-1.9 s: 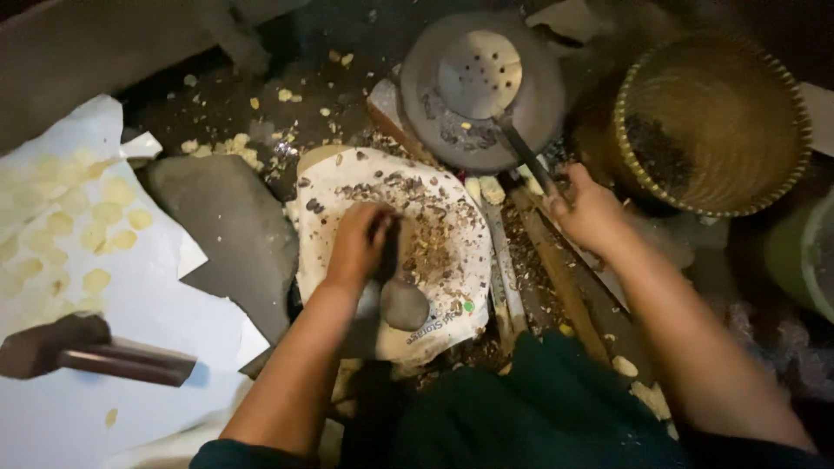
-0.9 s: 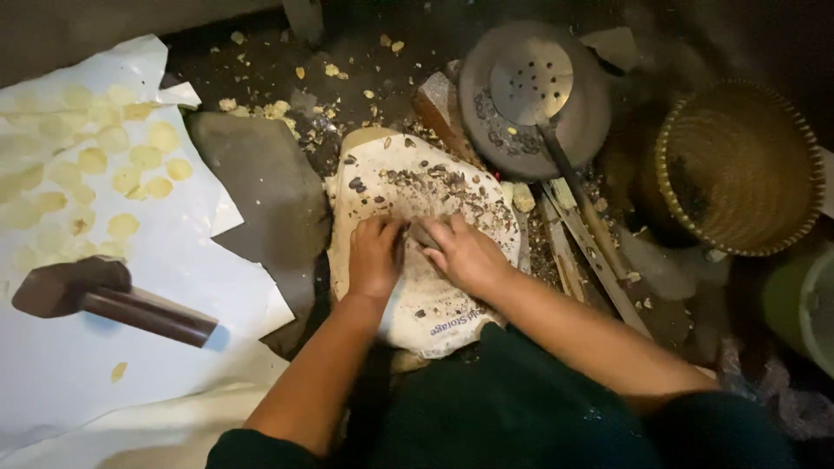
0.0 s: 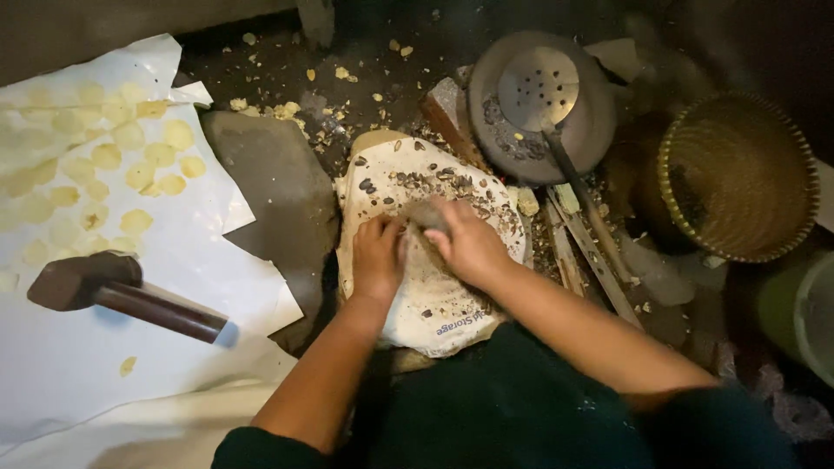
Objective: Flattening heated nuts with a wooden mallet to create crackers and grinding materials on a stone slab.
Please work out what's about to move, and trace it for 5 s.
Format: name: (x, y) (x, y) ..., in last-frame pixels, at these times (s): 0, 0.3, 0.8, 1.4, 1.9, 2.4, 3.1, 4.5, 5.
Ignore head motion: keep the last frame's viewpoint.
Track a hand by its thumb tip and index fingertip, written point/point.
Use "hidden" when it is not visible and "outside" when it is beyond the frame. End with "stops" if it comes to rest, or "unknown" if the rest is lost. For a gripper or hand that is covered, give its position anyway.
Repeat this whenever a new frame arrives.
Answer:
small round grey stone: (425, 215) (435, 211) (434, 236) (420, 216) (397, 212) (409, 213) (466, 220) stops
left hand: (409, 242)/(406, 226) (400, 238)/(402, 231) (412, 239)/(405, 230) (394, 243)/(389, 239) (382, 233)/(375, 212) (395, 243)/(378, 211) (387, 234)/(393, 224) (400, 225)/(414, 238) (402, 229)/(413, 239)
right hand: (431, 234)/(432, 203) (435, 227)/(438, 202) (437, 254)/(436, 225) (421, 235)/(422, 210) (400, 231)/(401, 201) (409, 219)/(415, 201) (412, 261)/(415, 256) (444, 282)/(442, 275) (447, 251)/(443, 237)

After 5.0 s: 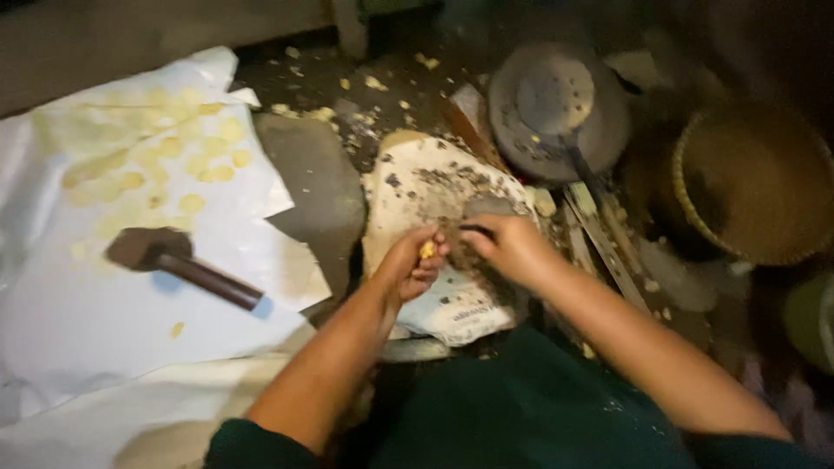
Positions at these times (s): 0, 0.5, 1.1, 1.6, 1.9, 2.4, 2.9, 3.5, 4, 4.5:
dark brown mallet: (172, 258) (172, 258) (246, 252) (214, 230) (192, 202) (178, 203) (165, 223) (194, 252) (165, 265) (153, 262)
handful of yellow nut kernels: (427, 249) (121, 261) hidden hidden hidden hidden hidden hidden hidden hidden
left hand: (430, 222)/(440, 232) (105, 223)/(139, 223) (199, 262)/(208, 253) (192, 255)/(186, 250) (183, 267)/(172, 254) (209, 264)/(199, 256) (139, 291)/(129, 281) (148, 287)/(140, 285) (157, 288)/(146, 281) (116, 318)/(112, 309)
right hand: (471, 239)/(468, 227) (283, 288)/(286, 274) (249, 269)/(276, 255) (234, 252)/(257, 238) (211, 234)/(238, 214) (194, 244)/(210, 214) (189, 253)/(215, 230) (210, 269)/(235, 251) (200, 289)/(210, 278) (173, 286)/(197, 264)

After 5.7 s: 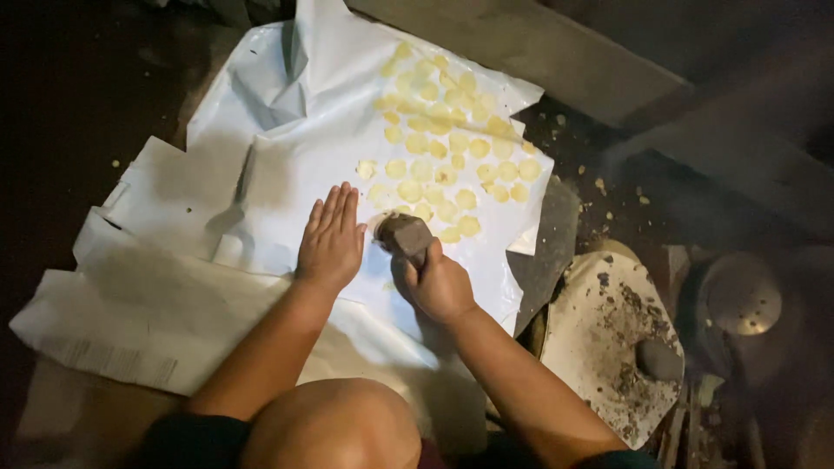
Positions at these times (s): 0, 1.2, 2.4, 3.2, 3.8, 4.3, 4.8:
perforated metal ladle: (730, 339) (816, 364) (833, 398) outside outside outside outside
dark brown mallet: (407, 240) (444, 265) stops
left hand: (365, 232)/(353, 194) (479, 227)/(530, 172) (610, 378)/(596, 364) (580, 365)/(598, 354) (574, 363)/(595, 353) (582, 363)/(598, 357) (590, 364)/(603, 359)
right hand: (409, 267)/(429, 258) (722, 390)/(730, 388) (753, 432)/(746, 414) (778, 459)/(767, 440) (792, 452)/(778, 432) (786, 461)/(781, 441) (789, 457)/(786, 441)

